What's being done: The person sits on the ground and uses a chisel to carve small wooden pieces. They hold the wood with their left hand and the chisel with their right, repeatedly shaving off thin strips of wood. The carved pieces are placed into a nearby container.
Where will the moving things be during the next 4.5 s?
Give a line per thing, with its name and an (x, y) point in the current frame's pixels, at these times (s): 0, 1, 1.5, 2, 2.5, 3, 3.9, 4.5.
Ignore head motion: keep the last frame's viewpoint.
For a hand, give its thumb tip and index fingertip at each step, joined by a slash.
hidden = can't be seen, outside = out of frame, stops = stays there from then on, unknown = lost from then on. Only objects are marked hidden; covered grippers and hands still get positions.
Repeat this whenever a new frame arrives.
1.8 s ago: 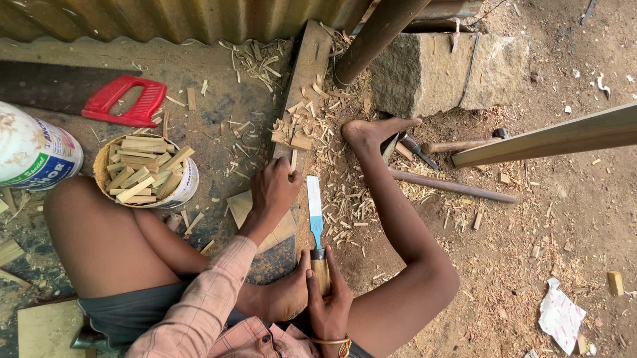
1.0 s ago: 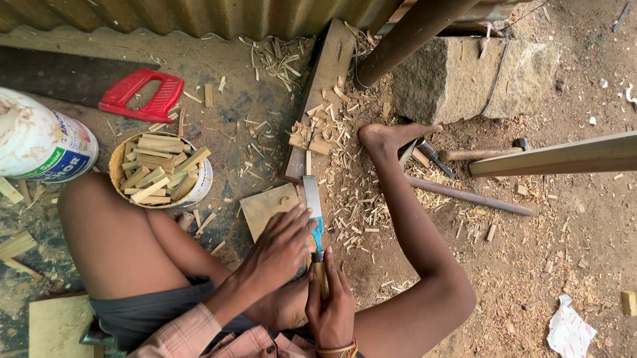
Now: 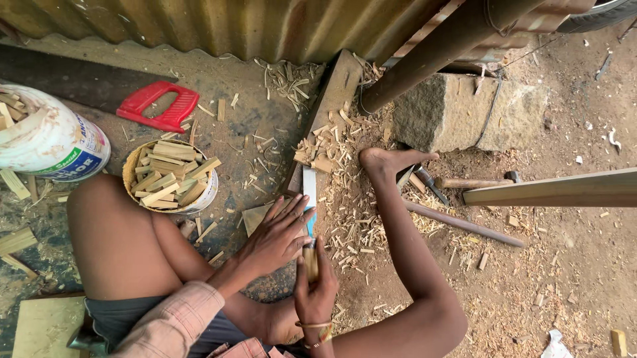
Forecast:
chisel with blue blade and wooden handle: (310, 225) (313, 252) (312, 248) (311, 242) (306, 229) (308, 234) (306, 240) (308, 235)
left hand: (308, 239)/(313, 207) (299, 194)/(295, 195) (302, 213)/(304, 203) (297, 268)/(302, 242) (299, 262)/(299, 228) (296, 258)/(301, 226) (288, 268)/(300, 238) (288, 262)/(299, 233)
right hand: (302, 260)/(321, 237) (306, 291)/(325, 265) (306, 285)/(324, 259) (305, 283)/(321, 258) (298, 269)/(315, 243) (298, 266)/(318, 243) (301, 278)/(319, 254) (296, 273)/(317, 253)

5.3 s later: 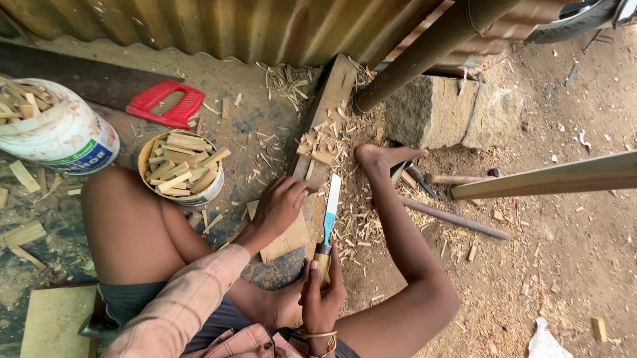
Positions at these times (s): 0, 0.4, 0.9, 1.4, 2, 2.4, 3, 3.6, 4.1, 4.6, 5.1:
chisel with blue blade and wooden handle: (327, 229) (313, 231) (308, 228) (309, 220) (310, 203) (308, 225) (304, 217) (309, 206) (313, 226) (316, 228) (308, 224)
left hand: (303, 195)/(305, 185) (300, 181)/(299, 179) (295, 181)/(294, 175) (300, 241)/(309, 214) (310, 230)/(316, 193) (308, 254)/(312, 211) (300, 243)/(306, 207) (306, 224)/(312, 194) (297, 179)/(293, 174) (296, 177)/(294, 172) (292, 184)/(290, 174)
right hand: (314, 264)/(333, 243) (302, 265)/(321, 244) (301, 263)/(320, 240) (304, 254)/(318, 232) (302, 237)/(318, 216) (301, 265)/(320, 244) (293, 251)/(309, 232) (300, 234)/(318, 215) (304, 260)/(321, 241) (307, 261)/(324, 243) (302, 259)/(319, 237)

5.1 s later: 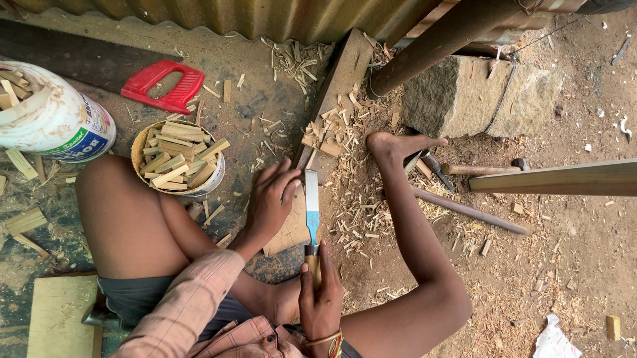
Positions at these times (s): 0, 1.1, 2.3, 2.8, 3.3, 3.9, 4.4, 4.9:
chisel with blue blade and wooden handle: (313, 229) (309, 202) (307, 209) (315, 205) (330, 234) (310, 214) (310, 209) (310, 202)
thin wooden peg: (311, 159) (311, 159) (311, 159) (310, 161) (309, 163) (296, 171) (298, 167) hidden
left hand: (296, 183)/(295, 172) (301, 236)/(313, 192) (295, 248)/(302, 206) (300, 229)/(307, 191) (303, 170)/(297, 170) (295, 175)/(294, 177) (298, 174)/(299, 175) (303, 170)/(297, 177)
right hand: (306, 267)/(325, 242) (295, 237)/(317, 213) (297, 245)/(309, 222) (304, 243)/(327, 222) (317, 268)/(339, 248) (305, 251)/(319, 227) (305, 247)/(319, 220) (303, 241)/(318, 215)

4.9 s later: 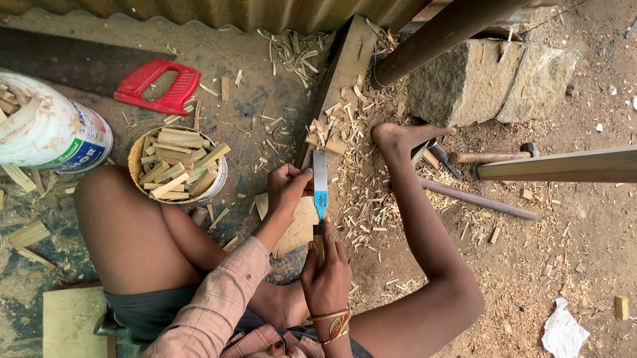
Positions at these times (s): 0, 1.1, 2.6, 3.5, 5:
chisel with blue blade and wooden handle: (320, 207) (342, 231) (320, 210) (323, 211) (337, 213)
thin wooden peg: hidden (309, 165) (309, 162) (312, 154) (313, 147)
left hand: (311, 171)/(305, 179) (300, 172)/(292, 172) (310, 177)/(308, 170) (309, 166)/(306, 163) (316, 160)/(309, 152)
right hand: (315, 248)/(330, 220) (333, 270)/(350, 243) (311, 244)/(329, 221) (317, 249)/(337, 225) (329, 252)/(347, 226)

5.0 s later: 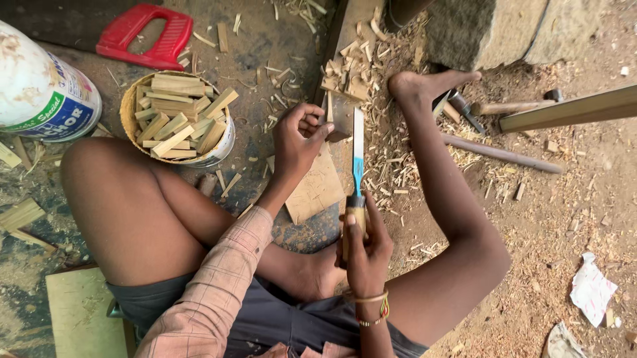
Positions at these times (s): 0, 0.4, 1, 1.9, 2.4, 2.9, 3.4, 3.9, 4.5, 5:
chisel with blue blade and wooden handle: (357, 179) (363, 209) (374, 202) (374, 208) (360, 200) (349, 202) (353, 199) (363, 198) (349, 195) (337, 187)
thin wooden peg: (329, 107) (332, 107) (384, 166) (249, 199) stops
pale rectangular wood strip: (172, 140) (172, 140) (172, 140) (172, 140) (153, 155) (156, 151) (281, 149) (326, 120) (322, 104) (326, 103)
left hand: (330, 125)/(322, 117) (326, 121)/(322, 114) (371, 176)/(381, 167) (235, 183)/(224, 176) (133, 153)/(123, 145) (165, 157)/(147, 146) (274, 160)/(277, 155) (329, 132)/(326, 116) (319, 124)/(315, 110) (326, 150)/(326, 133)
right hand: (351, 219)/(368, 193) (358, 248)/(374, 223) (359, 248)/(379, 223) (365, 262)/(381, 232) (352, 248)/(368, 222) (343, 253)/(361, 223) (346, 246)/(362, 220) (352, 240)/(369, 219) (340, 240)/(364, 212) (334, 231)/(353, 202)

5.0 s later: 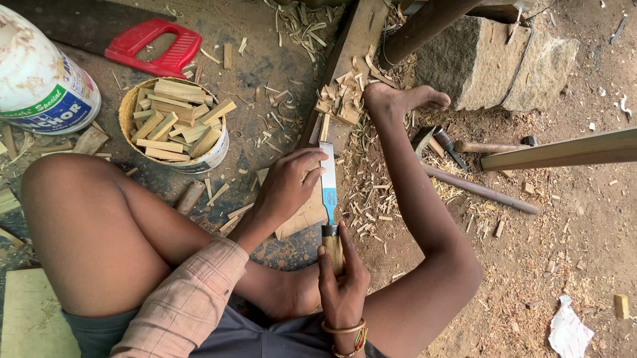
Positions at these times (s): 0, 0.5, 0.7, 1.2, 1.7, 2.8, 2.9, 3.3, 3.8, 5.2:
chisel with blue blade and wooden handle: (329, 208) (329, 208) (327, 210) (327, 209) (328, 208) (318, 184) (321, 179) (328, 209) (321, 211) (358, 193)
left hand: (321, 172)/(323, 156) (319, 173)/(322, 159) (319, 172)/(320, 158) (319, 172)/(321, 158) (318, 171)/(320, 159) (319, 181)/(321, 207) (321, 173)/(321, 202) (327, 199)/(326, 232) (319, 202)/(320, 231) (356, 188)/(343, 206)
right hand: (323, 251)/(344, 224) (322, 251)/(343, 225) (322, 252)/(342, 225) (320, 251)/(342, 224) (320, 251)/(341, 224) (448, 110)/(427, 113) (452, 104)/(430, 109) (435, 103)/(403, 112) (438, 102)/(410, 112) (337, 241)/(362, 215)

